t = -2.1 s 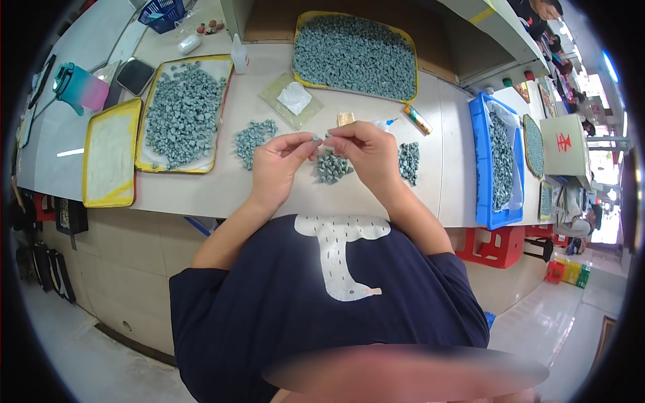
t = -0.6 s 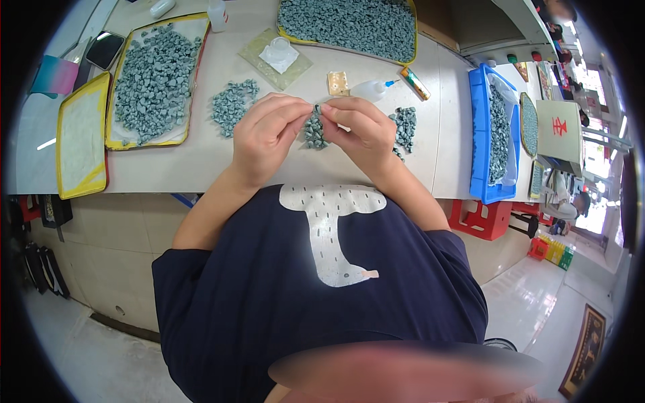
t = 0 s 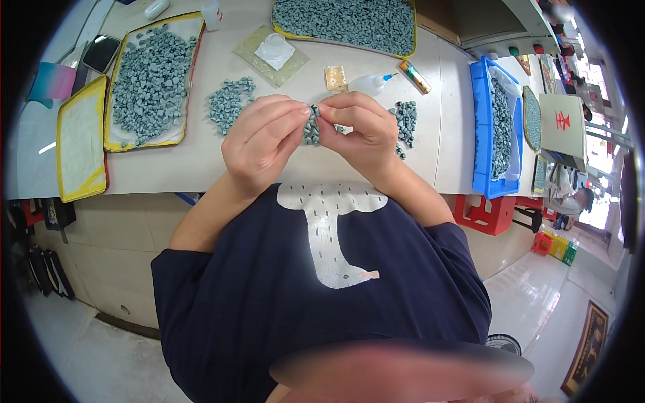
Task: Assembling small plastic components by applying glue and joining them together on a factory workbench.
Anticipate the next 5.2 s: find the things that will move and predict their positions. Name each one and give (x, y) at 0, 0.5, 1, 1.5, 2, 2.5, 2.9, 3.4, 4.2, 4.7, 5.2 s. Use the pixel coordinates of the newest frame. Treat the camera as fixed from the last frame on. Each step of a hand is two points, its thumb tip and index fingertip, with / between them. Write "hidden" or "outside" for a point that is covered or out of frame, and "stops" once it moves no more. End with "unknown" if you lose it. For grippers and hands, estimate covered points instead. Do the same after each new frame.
white glue bottle with blue nozzle: (367, 85) (367, 85) (367, 85) (367, 85) (367, 85) (367, 85) (367, 85) (365, 85) (347, 94) (341, 99) (359, 90)
left hand: (302, 120)/(306, 109) (298, 120)/(307, 107) (296, 120)/(301, 107) (296, 108)/(294, 97) (295, 107)/(296, 101) (301, 114)/(300, 109) (257, 90)/(256, 82) (261, 90)/(259, 79) (275, 94)/(284, 99) stops
right hand: (319, 117)/(323, 113) (319, 117)/(320, 103) (314, 116)/(314, 105) (313, 108)/(312, 92) (311, 109)/(309, 89) (322, 112)/(315, 98) (365, 114)/(371, 107) (352, 92)/(358, 78) (345, 106)/(345, 83) (339, 107)/(331, 89) (348, 98)/(347, 76)

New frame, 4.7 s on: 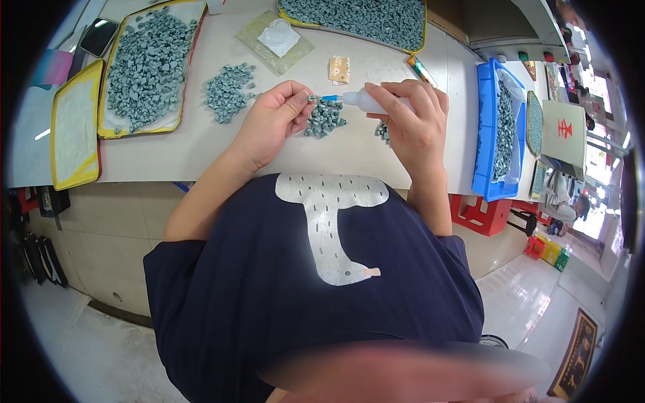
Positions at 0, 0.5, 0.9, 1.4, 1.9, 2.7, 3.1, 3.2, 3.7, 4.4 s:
white glue bottle with blue nozzle: (375, 100) (390, 90) (376, 79) (368, 78) stops
small grey-green plastic cap: hidden hidden hidden hidden (356, 113) (318, 113) (318, 114) (319, 114) (315, 112) (315, 103)
left hand: (305, 92)/(312, 99) (302, 91)/(309, 97) (316, 96)/(321, 103) (315, 96)/(319, 104) (314, 101)/(320, 108) (308, 106)/(312, 113) (308, 109)/(311, 117) (308, 109)/(311, 117) (308, 112)/(307, 118) (302, 103)/(307, 102)
right hand: (375, 110)/(371, 89) (385, 100)/(390, 78) (374, 87)/(383, 70) (389, 123)/(388, 117) (361, 114)/(358, 104) (322, 113)/(325, 103) (325, 112)/(325, 102) (325, 113)/(324, 102) (321, 114)/(321, 101) (315, 113)/(313, 95)

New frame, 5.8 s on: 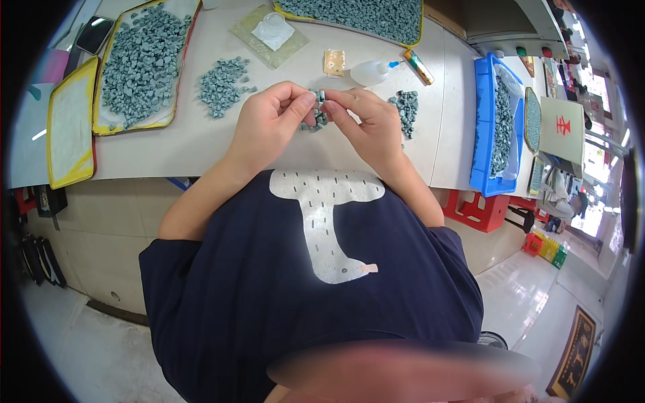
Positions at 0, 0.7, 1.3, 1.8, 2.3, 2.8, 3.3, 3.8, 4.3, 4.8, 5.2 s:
white glue bottle with blue nozzle: (370, 73) (370, 73) (387, 74) (374, 86) (362, 88) (372, 79) (370, 76) (365, 69) stops
small grey-green plastic piece: hidden hidden hidden (300, 82) (294, 85) (291, 83) (293, 82) (307, 89) (310, 96) (307, 97) (302, 100)
small grey-green plastic cap: hidden hidden hidden hidden hidden hidden hidden hidden hidden (355, 92) (331, 86)
left hand: (310, 98)/(312, 106) (256, 82)/(253, 75) (278, 87)/(277, 77) (289, 82)/(302, 79) (285, 84)/(296, 79) (284, 84)/(294, 78) (285, 84)/(293, 77) (295, 90)/(304, 86) (298, 98)/(307, 92) (295, 98)/(304, 91) (288, 101)/(296, 95)
right hand: (329, 107)/(323, 90) (367, 84)/(384, 80) (368, 79)/(376, 64) (363, 99)/(368, 70) (357, 94)/(351, 73) (361, 89)/(362, 64) (365, 85)/(369, 61) (361, 78)/(370, 60) (380, 92)/(382, 81) (354, 98)/(345, 86) (332, 93)/(326, 77)

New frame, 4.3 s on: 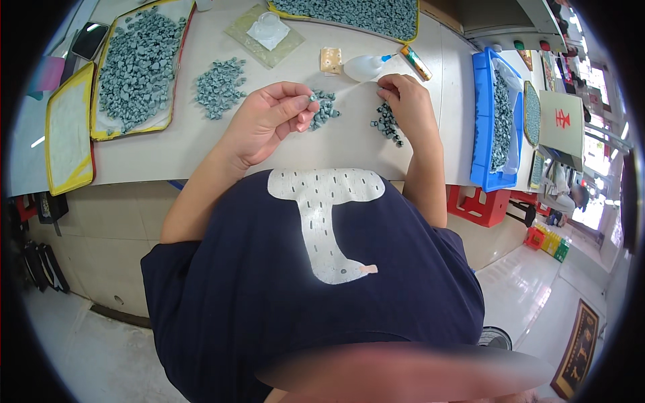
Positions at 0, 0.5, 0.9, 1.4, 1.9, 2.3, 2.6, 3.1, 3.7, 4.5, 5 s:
small grey-green plastic piece: (312, 97) (310, 98) (304, 101) (303, 102) (302, 98) (297, 97) (294, 98) (302, 99) (307, 101) (333, 116) hidden
small grey-green plastic cap: hidden (358, 92) (334, 86) (313, 100) (305, 98) (300, 97) (297, 98) (316, 100) (312, 101) (336, 115) hidden
left hand: (299, 99)/(309, 93) (296, 100)/(306, 91) (290, 103)/(298, 96) (292, 104)/(298, 98) (288, 100)/(295, 96) (285, 101)/(293, 96) (285, 103)/(289, 96) (292, 107)/(292, 96) (296, 111)/(296, 97) (317, 129)/(326, 120) (311, 123)/(314, 113)
right hand: (382, 91)/(384, 80) (357, 98)/(348, 86) (335, 93)/(328, 77) (316, 107)/(316, 98) (315, 104)/(312, 98) (309, 106)/(308, 100) (305, 105)/(306, 101) (320, 104)/(323, 99) (316, 106)/(320, 100) (333, 121)/(337, 112) (383, 99)/(380, 86)

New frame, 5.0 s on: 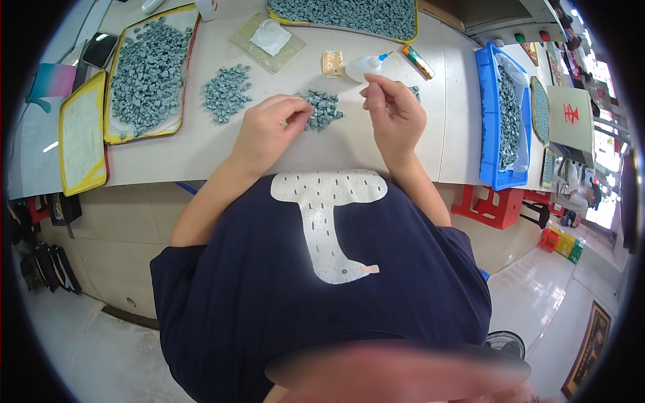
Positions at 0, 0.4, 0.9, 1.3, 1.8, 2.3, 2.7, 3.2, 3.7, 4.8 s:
white glue bottle with blue nozzle: (364, 68) (364, 68) (369, 78) (377, 88) (371, 89) (378, 83) (384, 78) (366, 73) stops
small grey-green plastic piece: hidden hidden hidden (303, 96) (295, 94) (294, 95) (293, 96) (302, 95) (307, 98) (298, 109)
left hand: (304, 117)/(306, 108) (260, 92)/(260, 81) (293, 97)/(297, 87) (294, 96)/(306, 90) (285, 93)/(297, 90) unknown
right hand: (371, 90)/(367, 78) (385, 87)/(398, 61) (358, 80)/(372, 75) (364, 99)/(371, 72) (370, 96)/(357, 74) unknown

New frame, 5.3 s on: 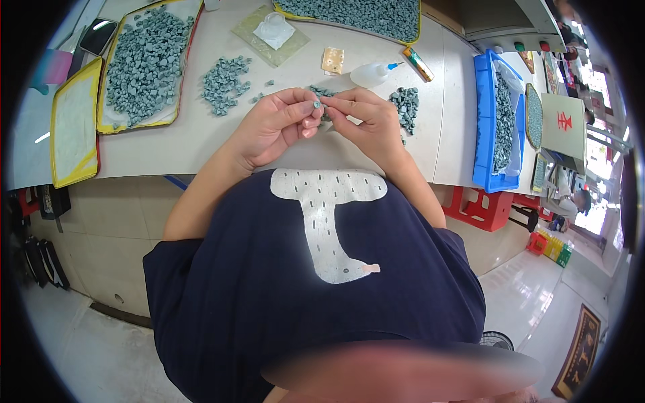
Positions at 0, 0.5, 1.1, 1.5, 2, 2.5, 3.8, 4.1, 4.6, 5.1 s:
small grey-green plastic piece: (316, 104) (311, 104) (305, 105) (308, 108) (315, 101) (348, 110) (382, 109) (376, 108) hidden hidden
small grey-green plastic cap: (324, 106) (321, 103) (309, 104) (312, 107) (319, 101) (351, 110) (383, 110) (377, 109) hidden hidden
left hand: (307, 103)/(317, 101) (300, 101)/(307, 97) (292, 104)/(299, 96) (298, 107)/(302, 99) (305, 102)/(308, 92) (337, 117)/(341, 108) (370, 113)/(381, 105) (366, 113)/(374, 105) (354, 111)/(352, 106) (343, 112)/(338, 113)
right hand: (333, 111)/(324, 99) (331, 107)/(326, 95) (317, 107)/(315, 100) (320, 116)/(320, 110) (325, 109)/(329, 105) (353, 117)/(363, 114) (382, 115)/(394, 111) (379, 115)/(388, 111) (385, 114)/(390, 108) (435, 70)/(438, 61)

